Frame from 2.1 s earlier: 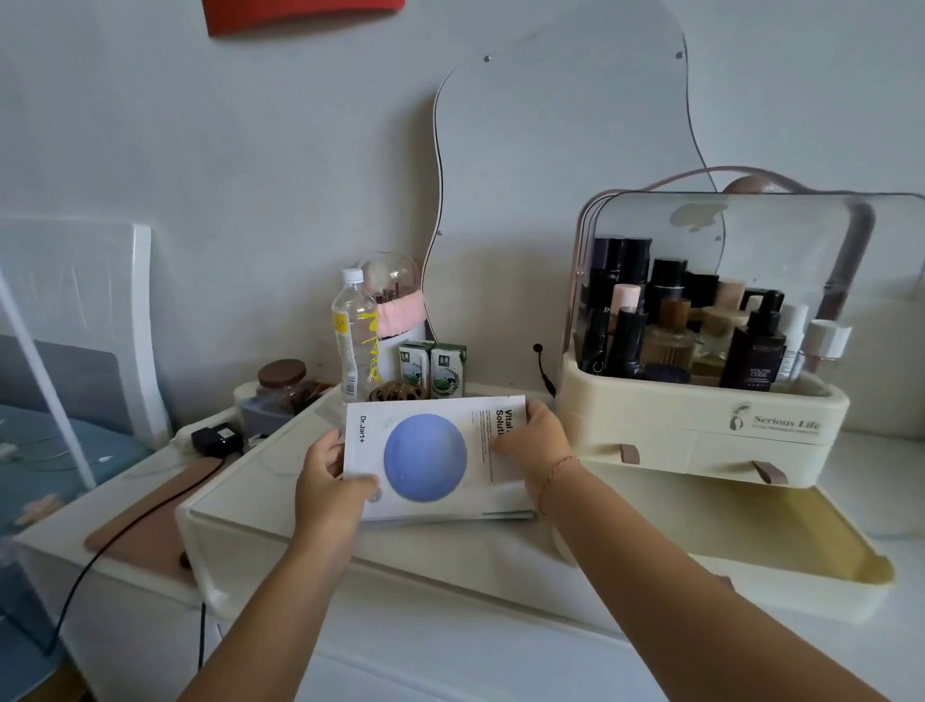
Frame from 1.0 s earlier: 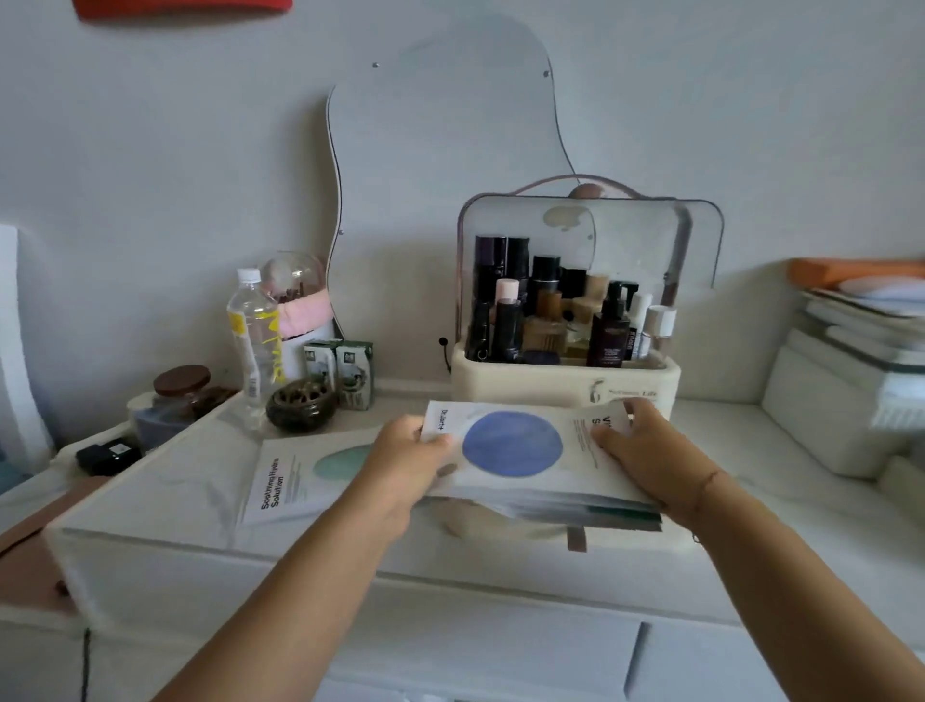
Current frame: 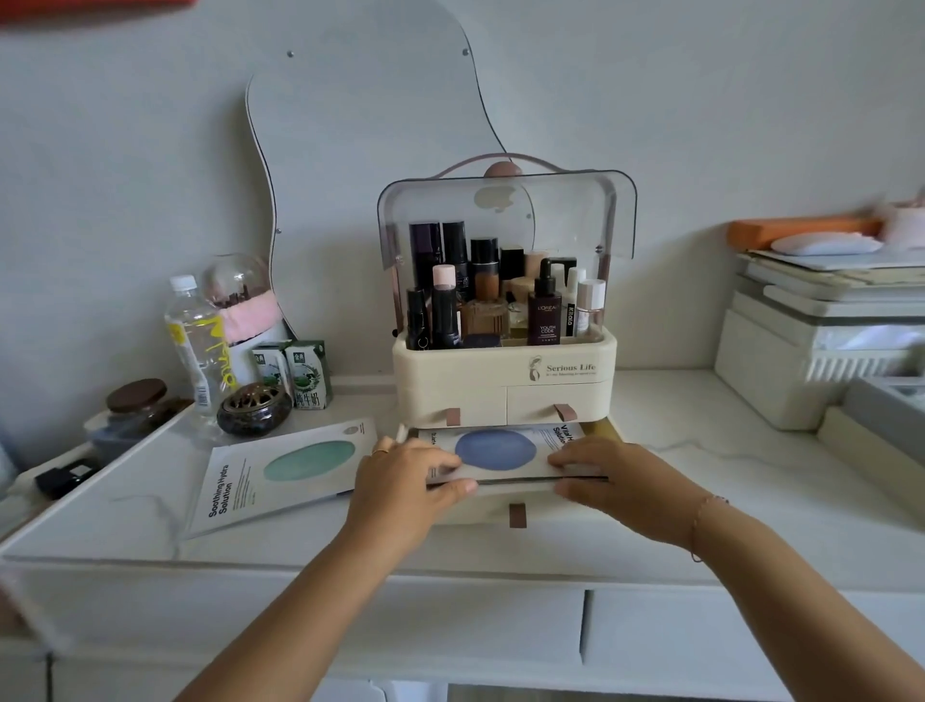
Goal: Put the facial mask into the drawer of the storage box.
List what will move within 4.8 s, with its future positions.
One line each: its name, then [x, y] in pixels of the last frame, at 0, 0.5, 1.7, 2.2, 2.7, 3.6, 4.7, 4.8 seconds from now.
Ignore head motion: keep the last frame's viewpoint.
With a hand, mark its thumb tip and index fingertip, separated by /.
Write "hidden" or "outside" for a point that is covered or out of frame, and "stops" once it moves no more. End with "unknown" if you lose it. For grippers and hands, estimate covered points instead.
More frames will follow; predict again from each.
white facial mask packets with green oval: [292, 469] [292, 469] [233, 531] [256, 465] [290, 441] [515, 451] [505, 438] [505, 438]
left hand: [476, 472]/[465, 455] [474, 473]/[461, 490] [158, 543]/[157, 555] [170, 469]/[157, 450] [203, 448]/[199, 435] [473, 445]/[456, 447] [435, 474]/[380, 434] [433, 462]/[377, 425]
right hand: [555, 476]/[544, 456] [544, 477]/[566, 501] [251, 503]/[284, 457] [306, 439]/[310, 407] [357, 432]/[370, 401] [573, 447]/[592, 447] [576, 462]/[622, 416] [575, 449]/[617, 413]

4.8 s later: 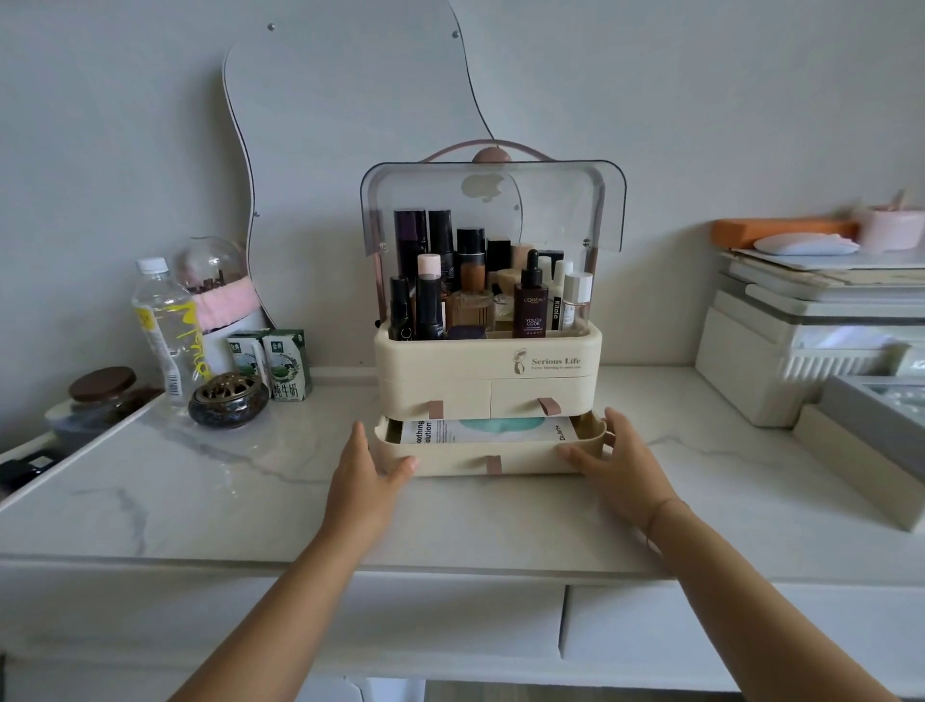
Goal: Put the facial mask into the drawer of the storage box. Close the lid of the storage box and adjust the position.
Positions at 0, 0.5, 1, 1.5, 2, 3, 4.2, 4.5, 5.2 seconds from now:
cream cosmetics storage box with clear lid and drawer: [490, 353] [490, 353] [488, 350] [492, 351] [491, 351] [490, 347] [632, 353] [650, 343] [641, 330]
left hand: [414, 456]/[357, 417] [408, 439]/[398, 417] [398, 398]/[369, 381] [404, 309]/[384, 295] [408, 324]/[404, 313] [384, 304]/[374, 298] [549, 384]/[524, 354] [575, 379]/[546, 352] [575, 367]/[549, 349]
right hand: [558, 444]/[600, 408] [562, 431]/[575, 415] [567, 353]/[609, 311] [556, 303]/[574, 293] [550, 313]/[564, 313] [566, 320]/[595, 287] [693, 396]/[695, 391] [714, 383]/[718, 402] [708, 372]/[710, 405]

